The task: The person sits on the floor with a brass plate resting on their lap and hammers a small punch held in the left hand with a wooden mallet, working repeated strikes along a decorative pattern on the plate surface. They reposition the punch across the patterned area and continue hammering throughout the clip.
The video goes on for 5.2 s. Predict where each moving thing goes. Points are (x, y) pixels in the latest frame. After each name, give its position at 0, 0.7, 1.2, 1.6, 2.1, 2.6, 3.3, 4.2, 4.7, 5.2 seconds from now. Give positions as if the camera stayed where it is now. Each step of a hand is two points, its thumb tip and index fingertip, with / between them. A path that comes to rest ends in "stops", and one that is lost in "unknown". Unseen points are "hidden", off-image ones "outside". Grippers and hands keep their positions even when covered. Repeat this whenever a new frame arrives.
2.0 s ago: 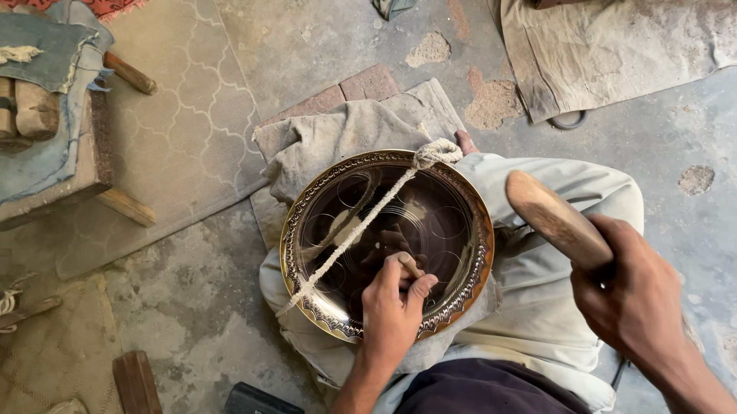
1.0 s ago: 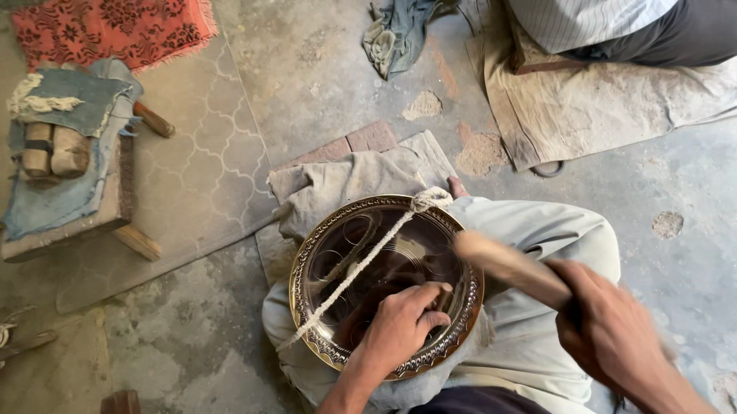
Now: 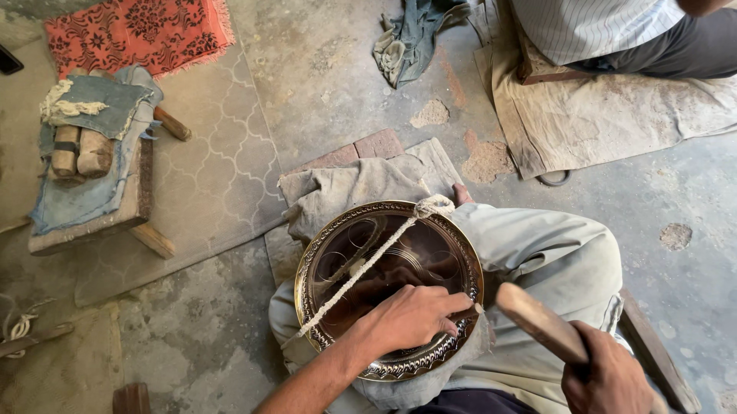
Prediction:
wooden mallet: (570, 345) (511, 279) (482, 263) (452, 247) (509, 271) (540, 325) (501, 280) (433, 251) (520, 263) (535, 310)
small metal punch: (466, 314) (419, 291) (386, 301) (387, 299) (412, 293) (443, 301) (414, 292) (380, 302) (402, 294) (435, 290)
left hand: (458, 332)/(463, 307) (425, 307)/(422, 282) (402, 306)/(391, 304) (405, 301)/(392, 299) (424, 304)/(412, 284) (432, 313)/(439, 293) (422, 307)/(416, 289) (398, 299)/(386, 303) (415, 300)/(401, 282) (428, 304)/(431, 284)
right hand: (568, 364)/(576, 327) (521, 304)/(507, 269) (483, 274)/(468, 244) (460, 265)/(438, 233) (512, 279)/(487, 250) (547, 344)/(548, 307) (515, 287)/(495, 266) (447, 267)/(419, 226) (511, 264)/(484, 250) (536, 325)/(537, 294)

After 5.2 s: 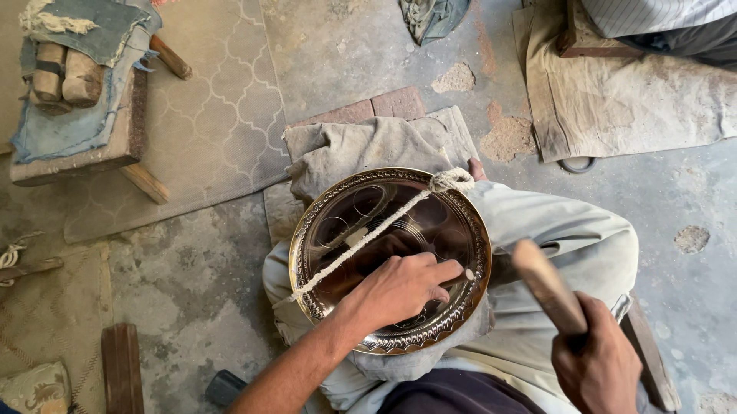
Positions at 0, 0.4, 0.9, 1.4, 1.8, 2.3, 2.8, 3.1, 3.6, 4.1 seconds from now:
wooden mallet: (567, 314) (568, 308) (501, 245) (513, 226) (516, 229) (557, 292) (578, 305) (541, 263) (535, 239) (506, 221)
small metal punch: (458, 279) (459, 282) (405, 277) (384, 284) (389, 277) (442, 274) (458, 279) (416, 269) (386, 287) (372, 284)
left hand: (448, 295)/(455, 272) (444, 297)/(454, 274) (422, 287)/(404, 273) (404, 283)/(390, 286) (410, 280)/(395, 276) (442, 290)/(438, 265) (440, 290)/(451, 270) (428, 280)/(417, 261) (402, 284)/(387, 282) (396, 282)/(382, 282)
right hand: (565, 331)/(573, 297) (550, 330)/(554, 295) (518, 262)/(501, 235) (488, 234)/(458, 201) (494, 236)/(465, 209) (560, 307)/(555, 272) (565, 320)/(565, 286) (538, 280)/(527, 244) (498, 249)/(477, 227) (483, 232)/(449, 200)

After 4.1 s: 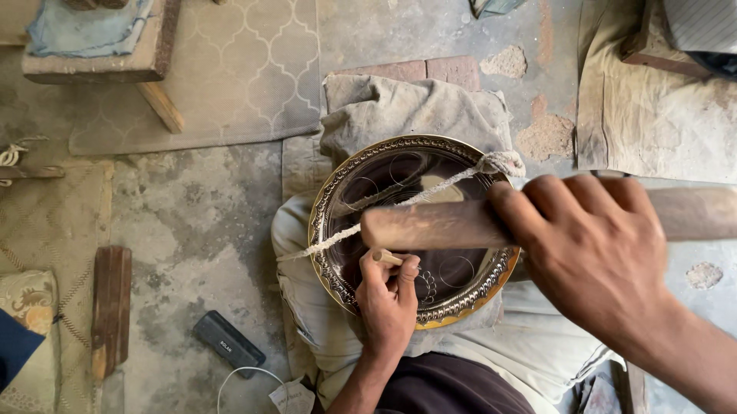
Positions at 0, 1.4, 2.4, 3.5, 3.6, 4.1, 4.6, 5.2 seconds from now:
wooden mallet: (558, 221) (578, 297) (512, 239) (573, 244) (584, 248) (519, 222) (479, 227) (427, 227)
small metal punch: (389, 259) (464, 258) (377, 285) (425, 241) (434, 242) (408, 246) (372, 280) (400, 261)
left hand: (414, 261)/(398, 258) (439, 263)/(469, 245) (401, 264)/(385, 259) (430, 263)/(421, 236) (434, 262)/(430, 233) (420, 259)/(408, 240) (391, 270)/(376, 263) (396, 263)/(383, 267)
right hand: (528, 227)/(502, 187) (568, 304)/(586, 270) (489, 245)/(464, 206) (579, 260)/(569, 223) (590, 269)/(587, 228) (525, 238)/(516, 200) (450, 236)/(429, 207) (443, 215)/(420, 198)

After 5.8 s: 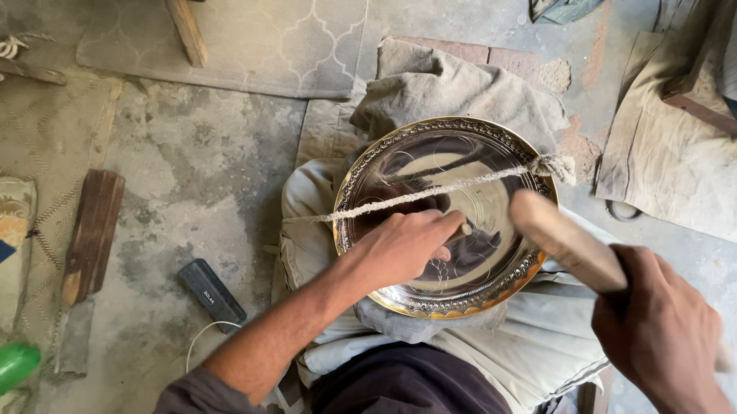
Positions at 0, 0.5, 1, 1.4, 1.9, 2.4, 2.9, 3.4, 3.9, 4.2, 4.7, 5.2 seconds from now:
wooden mallet: (605, 274) (577, 251) (565, 240) (545, 286) (554, 266) (584, 278) (574, 259) (593, 258) (604, 315) (562, 336) (617, 332) (582, 293)
small metal punch: (458, 233) (444, 232) (393, 257) (344, 241) (299, 210) (394, 256) (407, 264) (421, 257) (467, 262) (481, 286) (480, 270) (453, 256)
left hand: (447, 252)/(455, 221) (439, 246)/(444, 218) (417, 253)/(394, 237) (381, 241)/(365, 235) (315, 220)/(309, 207) (415, 266)/(398, 254) (435, 270)/(411, 268) (445, 268)/(422, 260) (470, 283)/(465, 256) (468, 291)/(485, 276) (470, 289)/(483, 261) (456, 278)/(453, 246)
right hand: (606, 293)/(614, 255) (570, 256)/(571, 224) (503, 233)/(507, 208) (543, 298)/(536, 248) (524, 280)/(548, 260) (549, 288)/(578, 270) (564, 269)/(537, 210) (574, 262)/(542, 211) (599, 329)/(593, 272) (556, 364)/(572, 318) (568, 349)/(617, 312) (581, 307)/(576, 246)

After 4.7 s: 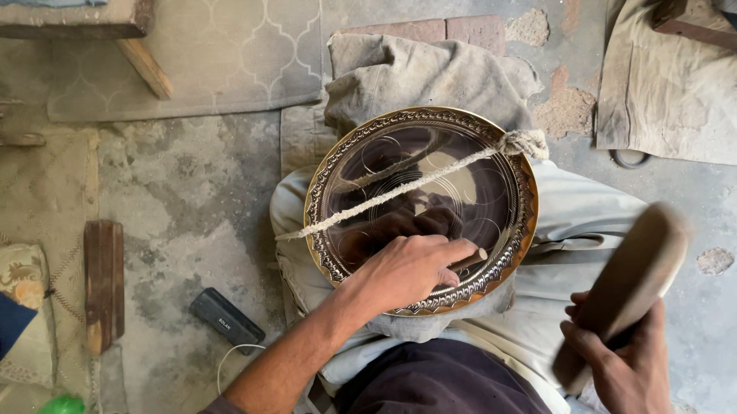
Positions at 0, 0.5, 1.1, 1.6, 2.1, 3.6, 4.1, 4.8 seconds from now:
wooden mallet: (622, 297) (576, 266) (618, 258) (549, 238) (500, 233) (606, 278) (546, 229) (506, 229)
small metal punch: (469, 261) (439, 252) (449, 258) (410, 257) (384, 272) (473, 267) (417, 254) (390, 270)
left hand: (462, 281)/(470, 251) (446, 273)/(437, 242) (445, 279)/(448, 248) (424, 271)/(406, 251) (410, 271)/(389, 280) (456, 281)/(467, 257) (432, 268)/(417, 247) (418, 270)/(398, 279)
right hand: (574, 321)/(619, 276) (577, 280)/(562, 219) (570, 302)/(595, 259) (544, 248)/(516, 200) (507, 244)/(455, 192) (578, 312)/(587, 265) (566, 264)/(547, 210) (500, 242)/(460, 193)

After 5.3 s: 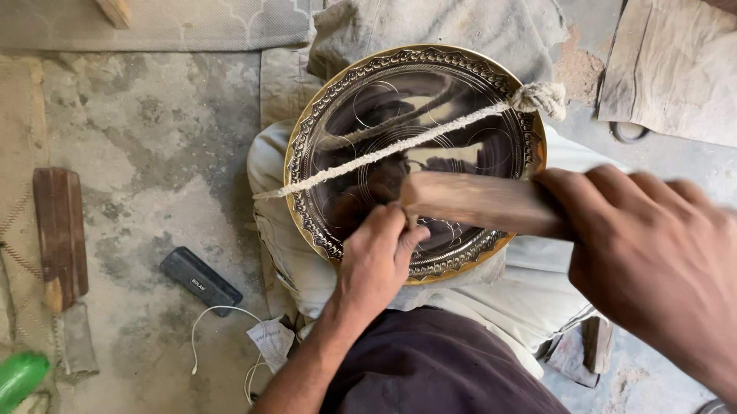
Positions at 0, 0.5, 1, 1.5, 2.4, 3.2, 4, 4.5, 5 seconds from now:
wooden mallet: (570, 212) (592, 282) (557, 261) (558, 198) (545, 287) (576, 250) (548, 200) (562, 263) (561, 272)
small metal punch: (411, 221) (479, 218) (478, 215) (408, 202) (481, 235) (455, 214) (403, 215) (459, 221) (468, 232)
left hand: (427, 229)/(407, 217) (458, 230)/(480, 206) (452, 226)/(468, 204) (428, 215)/(413, 196) (451, 234)/(471, 223) (441, 234)/(454, 208) (423, 221)/(408, 202) (447, 236)/(455, 216) (438, 239)/(462, 228)
right hand: (577, 230)/(560, 180) (568, 302)/(602, 276) (549, 279)/(573, 248) (569, 207)/(552, 166) (542, 300)/(566, 274) (546, 267)/(564, 240) (548, 215)/(538, 164) (558, 277)/(570, 244) (534, 301)/(546, 269)

